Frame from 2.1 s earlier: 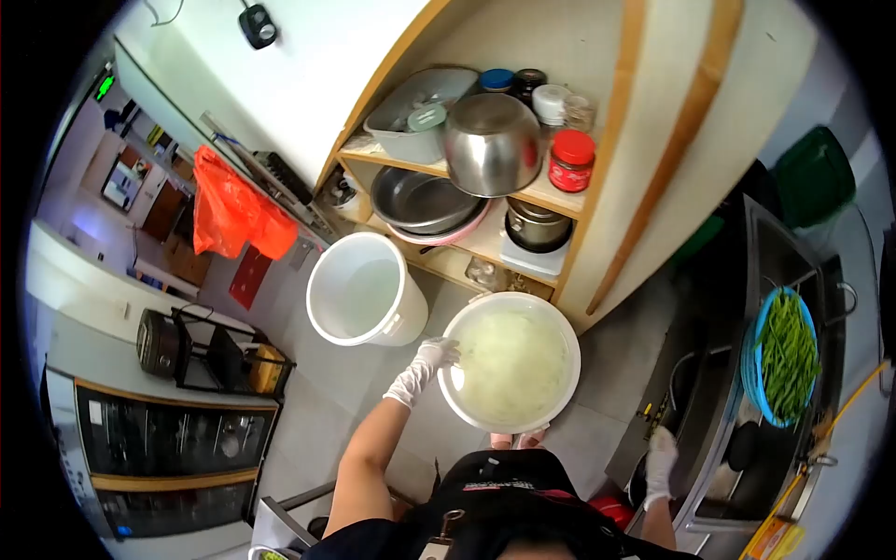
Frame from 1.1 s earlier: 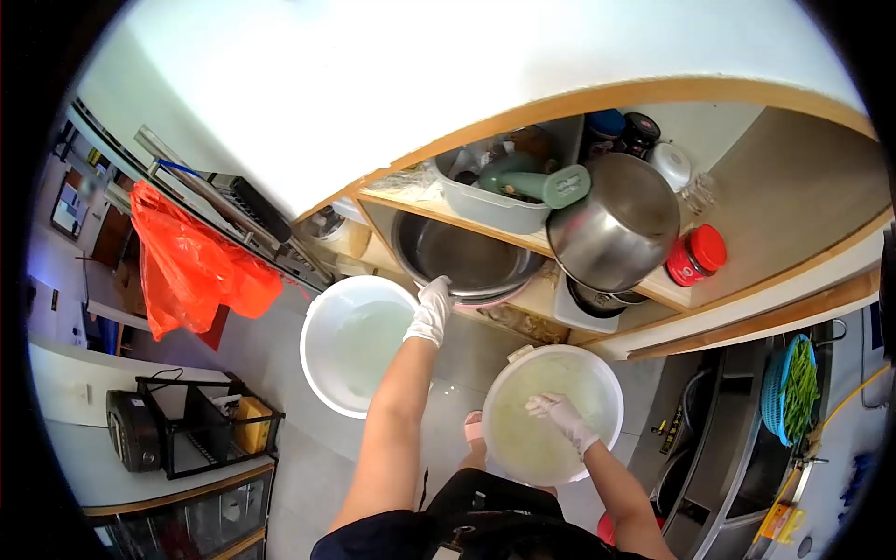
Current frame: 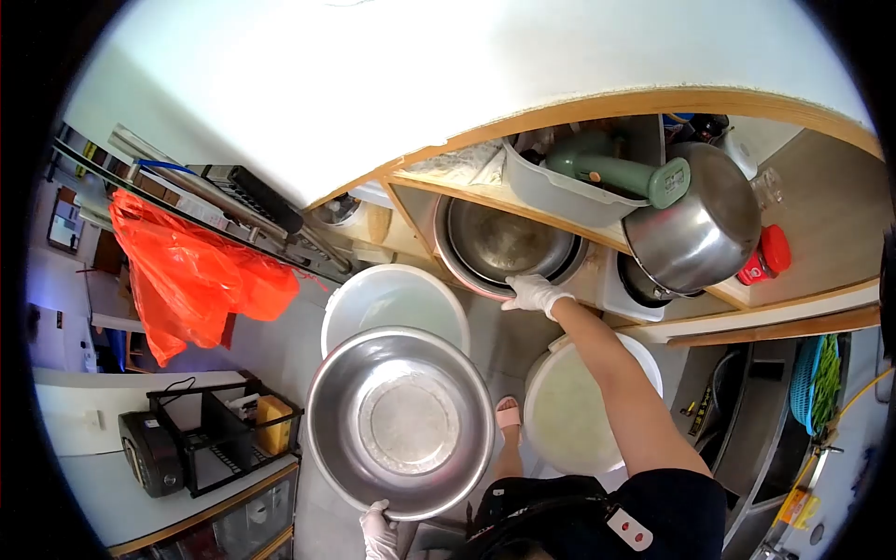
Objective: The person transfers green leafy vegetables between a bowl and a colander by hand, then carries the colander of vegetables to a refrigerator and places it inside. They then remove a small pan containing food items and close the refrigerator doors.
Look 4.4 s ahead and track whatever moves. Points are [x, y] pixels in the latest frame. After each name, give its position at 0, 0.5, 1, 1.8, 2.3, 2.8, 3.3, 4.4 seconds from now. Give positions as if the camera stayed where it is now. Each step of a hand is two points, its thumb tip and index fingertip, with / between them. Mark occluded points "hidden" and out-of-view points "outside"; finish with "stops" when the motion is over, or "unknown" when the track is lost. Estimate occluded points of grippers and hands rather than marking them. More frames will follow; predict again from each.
deep shiny steel basin: [400, 423] [406, 411] [402, 415] [459, 370] [522, 248] [574, 264] stops
shallow stained steel bowl: [510, 241] [510, 244] [511, 243] [640, 432] [704, 497] [756, 527] outside outside
left hand: [382, 499]/[381, 503] [386, 490]/[385, 492] [387, 491]/[384, 496] [407, 439]/[404, 445] [487, 273]/[495, 275] [708, 491]/[684, 480] [746, 551]/[744, 541] [795, 544]/[804, 541]
right hand: [504, 299]/[511, 285] [510, 305]/[514, 286] [525, 283]/[524, 280] [623, 507]/[622, 504] [646, 547]/[649, 544] outside outside outside

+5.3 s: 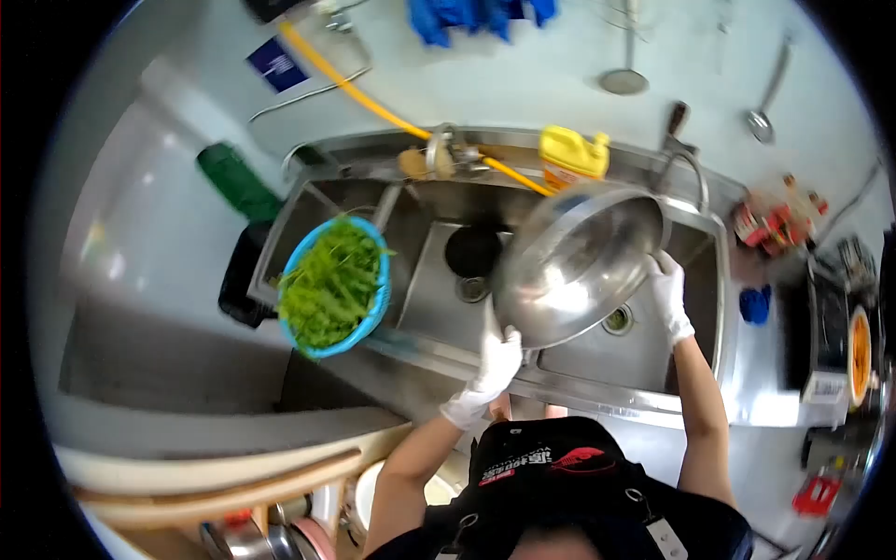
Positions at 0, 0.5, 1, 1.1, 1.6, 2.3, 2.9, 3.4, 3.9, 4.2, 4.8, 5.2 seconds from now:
shallow stained steel bowl: [578, 263] [706, 345] [782, 367] [784, 368] [788, 379] stops
blue colander of leafy greens: [335, 286] [335, 286] [335, 286] [335, 286] [362, 313] [375, 316] [475, 234] [538, 189] [503, 164] [489, 160] [475, 154] [476, 148]
left hand: [516, 326]/[491, 292] [578, 329]/[578, 325] [513, 392]/[510, 370] [489, 390]/[474, 364] [331, 333]/[302, 353] [357, 313]/[314, 333] [483, 283]/[398, 238] [545, 269]/[456, 192] [508, 241]/[456, 178] [495, 236]/[440, 179] [494, 230]/[417, 180] [489, 228]/[422, 178]
right hand: [645, 257]/[641, 252] [745, 396]/[742, 393] [766, 421]/[763, 419] [775, 417]/[771, 415] [615, 284]/[608, 286] [418, 270]/[419, 270] [543, 275]/[545, 248] [609, 280]/[620, 246] [591, 260]/[612, 185] [581, 248]/[599, 174] [570, 248]/[583, 166] [565, 251]/[581, 166]

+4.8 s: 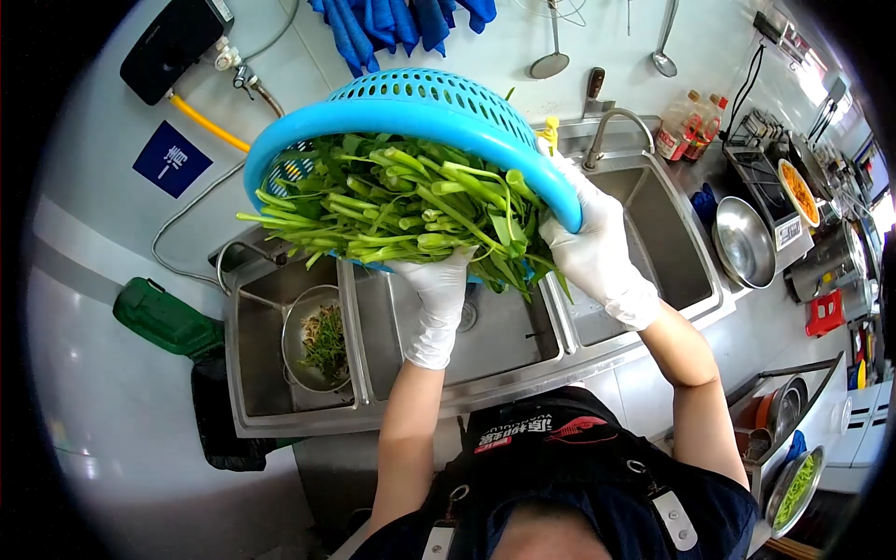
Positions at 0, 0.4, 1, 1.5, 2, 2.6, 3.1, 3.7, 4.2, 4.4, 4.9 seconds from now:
blue colander of leafy greens: [412, 175] [413, 168] [404, 174] [385, 187] [371, 203] [353, 222] [366, 236] [378, 248] [446, 281] [456, 282] [465, 281]
left hand: [474, 232]/[385, 214] [468, 231]/[383, 213] [440, 225]/[401, 213] [414, 231]/[380, 216] unknown
right hand: [556, 216]/[545, 146] [554, 220]/[545, 146] [515, 214]/[504, 139] [483, 204]/[461, 130] [442, 215]/[417, 145] [420, 226]/[402, 166] [412, 238]/[399, 188] [404, 239]/[390, 199] [440, 228]/[433, 218] [442, 232]/[445, 220] [446, 234]/[450, 221]

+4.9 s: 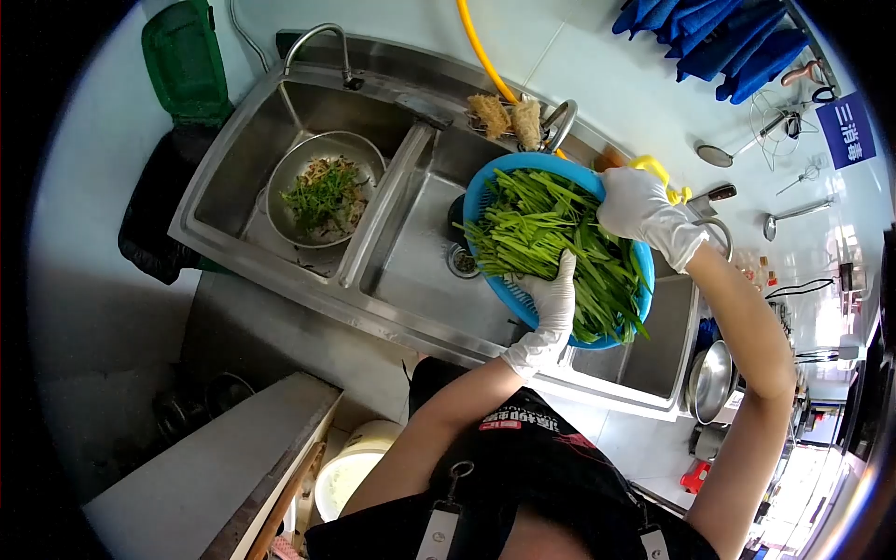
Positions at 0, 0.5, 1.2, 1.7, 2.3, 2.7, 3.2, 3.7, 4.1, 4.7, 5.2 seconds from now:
blue colander of leafy greens: [559, 249] [572, 264] [657, 340] [669, 347] [671, 349] [661, 340] [646, 335] [660, 339] [660, 341] [654, 344] [649, 343]
small green vegetable scrap: hidden hidden hidden hidden hidden [659, 336] [410, 151] hidden hidden hidden hidden
left hand: [570, 254]/[516, 254] [586, 271]/[536, 266] [666, 288]/[657, 273] [660, 381]/[658, 375] [655, 359]/[654, 357] [660, 340]/[664, 322] [410, 155]/[403, 126] [535, 265]/[533, 259] [563, 282]/[565, 282] [627, 290]/[617, 296] [630, 297]/[625, 296]
right hand: [613, 209]/[615, 200] [637, 236]/[636, 226] [664, 393]/[658, 391] [681, 398]/[675, 400] [680, 399]/[674, 397] [669, 397]/[665, 397] [655, 398]/[653, 394] [668, 401]/[663, 400] [664, 400]/[660, 399] [659, 392]/[656, 391] [653, 393]/[652, 389]

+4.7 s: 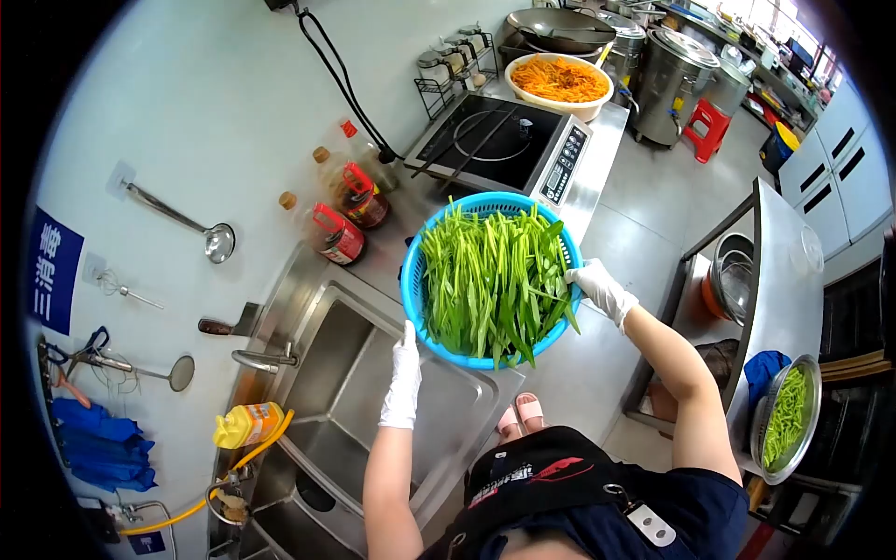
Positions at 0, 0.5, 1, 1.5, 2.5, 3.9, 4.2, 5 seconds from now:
blue colander of leafy greens: [491, 280] [495, 276] [574, 298] [675, 229] [730, 122] [777, 121] [782, 123] [789, 117]
left hand: [407, 321]/[421, 326] [429, 298]/[428, 302] [500, 341]/[501, 326] [618, 241]/[615, 239] [695, 104]/[694, 105] [760, 97]/[760, 100] [767, 99]/[768, 102] [776, 93]/[777, 95]
right hand: [567, 276]/[564, 279] [569, 279]/[564, 277] [639, 295]/[634, 293] [723, 244]/[719, 243] [760, 145]/[758, 147] [792, 146]/[788, 145] [796, 147]/[793, 145] [835, 148]/[837, 150]

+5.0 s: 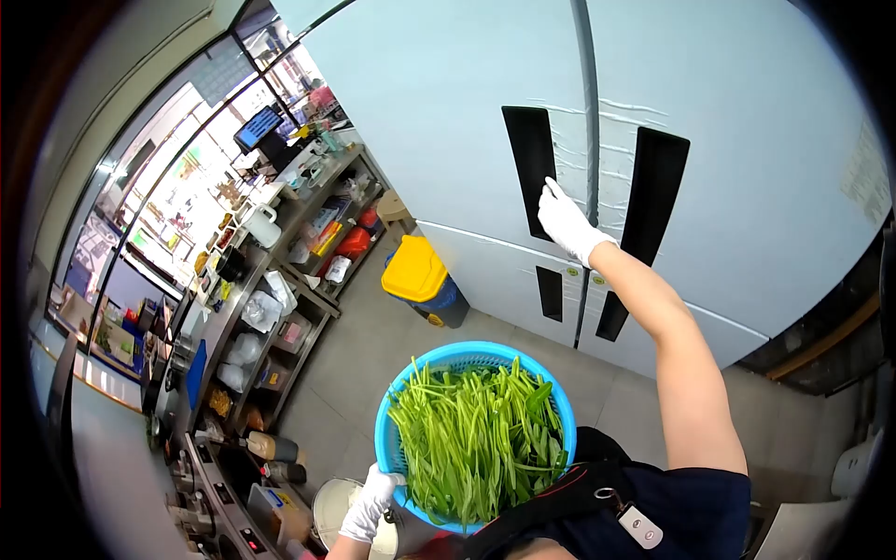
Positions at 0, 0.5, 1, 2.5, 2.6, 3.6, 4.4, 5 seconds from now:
blue colander of leafy greens: [475, 437] [469, 460] [457, 482] [472, 314] [466, 312] [470, 312] [509, 279] [649, 207]
upper left refrigerator door: [455, 119] [439, 110] [341, 152] [326, 168] stops
upper right refrigerator door: [742, 168] [742, 168] [742, 168] [712, 110] [706, 114] [864, 338] [861, 231] [861, 231]
left hand: [402, 478]/[405, 467] [403, 509]/[403, 493] [392, 529]/[391, 505] [402, 334]/[406, 328] [397, 331]/[401, 324] [399, 314]/[401, 308] [438, 273]/[447, 271] [580, 195]/[585, 196]
right hand: [550, 218]/[551, 207] [525, 219]/[529, 213] [429, 350]/[437, 347] [612, 156]/[619, 166] [608, 155]/[613, 165] [668, 473]/[664, 476] [578, 296]/[575, 295] [710, 232]/[697, 227]

